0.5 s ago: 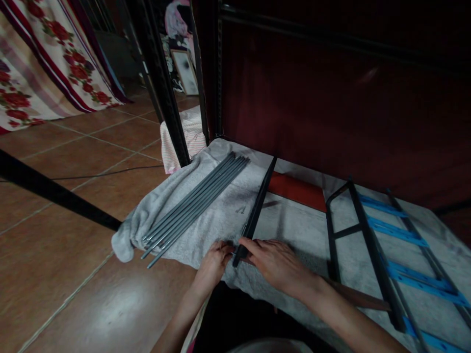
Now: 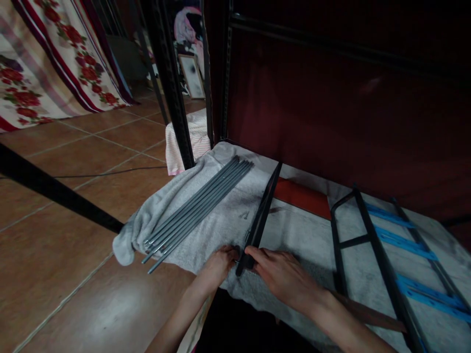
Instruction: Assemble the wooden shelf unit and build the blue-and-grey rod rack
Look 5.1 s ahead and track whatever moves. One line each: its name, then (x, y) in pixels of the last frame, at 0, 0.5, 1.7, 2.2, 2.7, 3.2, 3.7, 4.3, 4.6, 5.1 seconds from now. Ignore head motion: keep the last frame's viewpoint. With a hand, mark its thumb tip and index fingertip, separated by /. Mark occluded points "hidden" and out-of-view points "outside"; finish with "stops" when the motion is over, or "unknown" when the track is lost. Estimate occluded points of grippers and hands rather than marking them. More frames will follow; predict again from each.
black metal side frame: (261, 215) (263, 214) (270, 218) (272, 218) (274, 216) stops
brown wooden shelf board: (321, 293) (319, 293) (334, 303) (337, 303) (338, 301) stops
small silver screw: (236, 258) (237, 259) (240, 266) (242, 262) stops
left hand: (234, 261)/(241, 264) (236, 263)/(245, 264) (245, 262)/(241, 266) (245, 263)/(242, 261) (246, 266)/(243, 264) stops
right hand: (261, 264)/(245, 256) (266, 263)/(249, 254) (265, 265)/(256, 258) (265, 266)/(257, 258) (264, 266)/(257, 260) (266, 267)/(258, 260) (267, 263)/(253, 251) stops

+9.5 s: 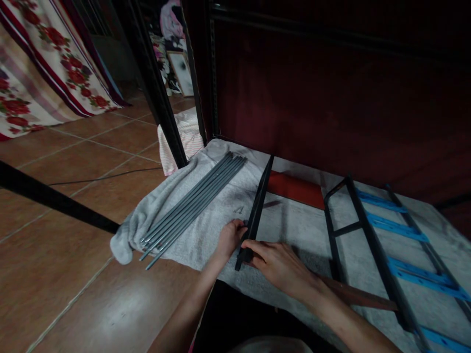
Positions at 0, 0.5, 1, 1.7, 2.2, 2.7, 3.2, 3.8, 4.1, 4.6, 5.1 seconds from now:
black metal side frame: (257, 209) (254, 208) (253, 209) (251, 210) (250, 210) (248, 206) (247, 206) (250, 209) (253, 209) stops
brown wooden shelf board: (316, 282) (313, 278) (312, 282) (307, 283) (306, 284) (295, 283) (292, 282) (303, 283) (311, 284) (312, 288) (315, 288)
small silver screw: (244, 227) (241, 228) (227, 247) (227, 248) (226, 250) (220, 248) (221, 247) (231, 250) (234, 250) (235, 254) (238, 252)
left hand: (243, 229)/(245, 228) (241, 232)/(245, 230) (230, 246)/(226, 245) (233, 246)/(230, 245) (232, 246)/(230, 245) (230, 245)/(230, 246) (232, 245)/(232, 243) (239, 248)/(242, 238) stops
right hand: (254, 256)/(237, 249) (254, 259)/(238, 244) (253, 260)/(243, 237) (251, 260)/(244, 240) (249, 265)/(243, 240) (248, 264)/(245, 240) (247, 263)/(244, 239) (246, 262)/(248, 250) (252, 262)/(248, 250) (258, 259)/(250, 254) (258, 259)/(248, 249)

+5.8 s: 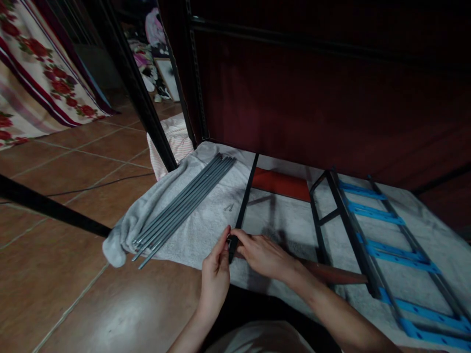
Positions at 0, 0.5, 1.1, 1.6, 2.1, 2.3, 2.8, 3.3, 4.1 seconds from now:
left hand: (229, 245)/(229, 228) (228, 238)/(228, 238) (229, 236)/(229, 242) (231, 239)/(230, 235) stops
right hand: (240, 249)/(229, 236) (241, 249)/(230, 238) (241, 249)/(230, 238) (240, 249)/(231, 231) (240, 247)/(237, 246) (241, 245)/(237, 244) (241, 246)/(237, 244) (241, 247)/(241, 246) (242, 248)/(243, 246)

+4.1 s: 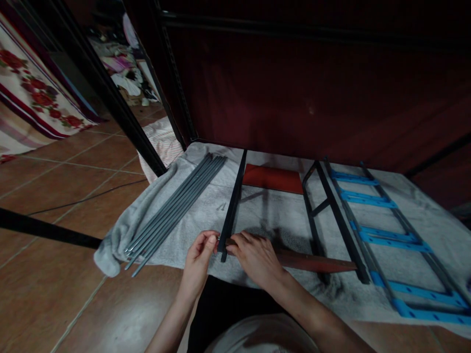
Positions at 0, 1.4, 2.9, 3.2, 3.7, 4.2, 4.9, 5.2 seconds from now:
left hand: (216, 236)/(218, 238) (218, 235)/(216, 247) (218, 240)/(219, 245) (218, 237)/(216, 248) (218, 238)/(217, 246) (218, 238)/(219, 245) (219, 238)/(217, 247) (219, 234)/(215, 248)

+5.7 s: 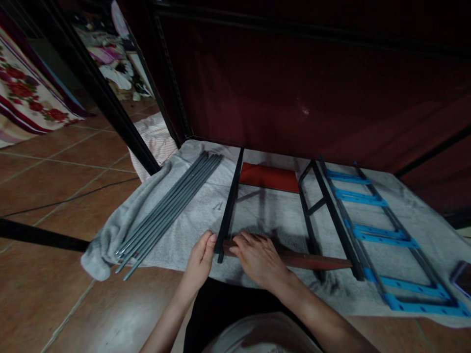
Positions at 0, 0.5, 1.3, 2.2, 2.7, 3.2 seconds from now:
small silver screw: (219, 206) (219, 206) (220, 202) (226, 184) hidden hidden
left hand: (216, 237)/(212, 250) (209, 223)/(209, 229) (219, 203)/(220, 202) (229, 186)/(228, 185) (237, 185)/(234, 183) (237, 182)/(234, 181)
right hand: (233, 250)/(234, 250) (300, 226)/(294, 220) (345, 203)/(344, 200) (318, 159)/(316, 157) (266, 166)/(266, 169) (260, 166)/(262, 168)

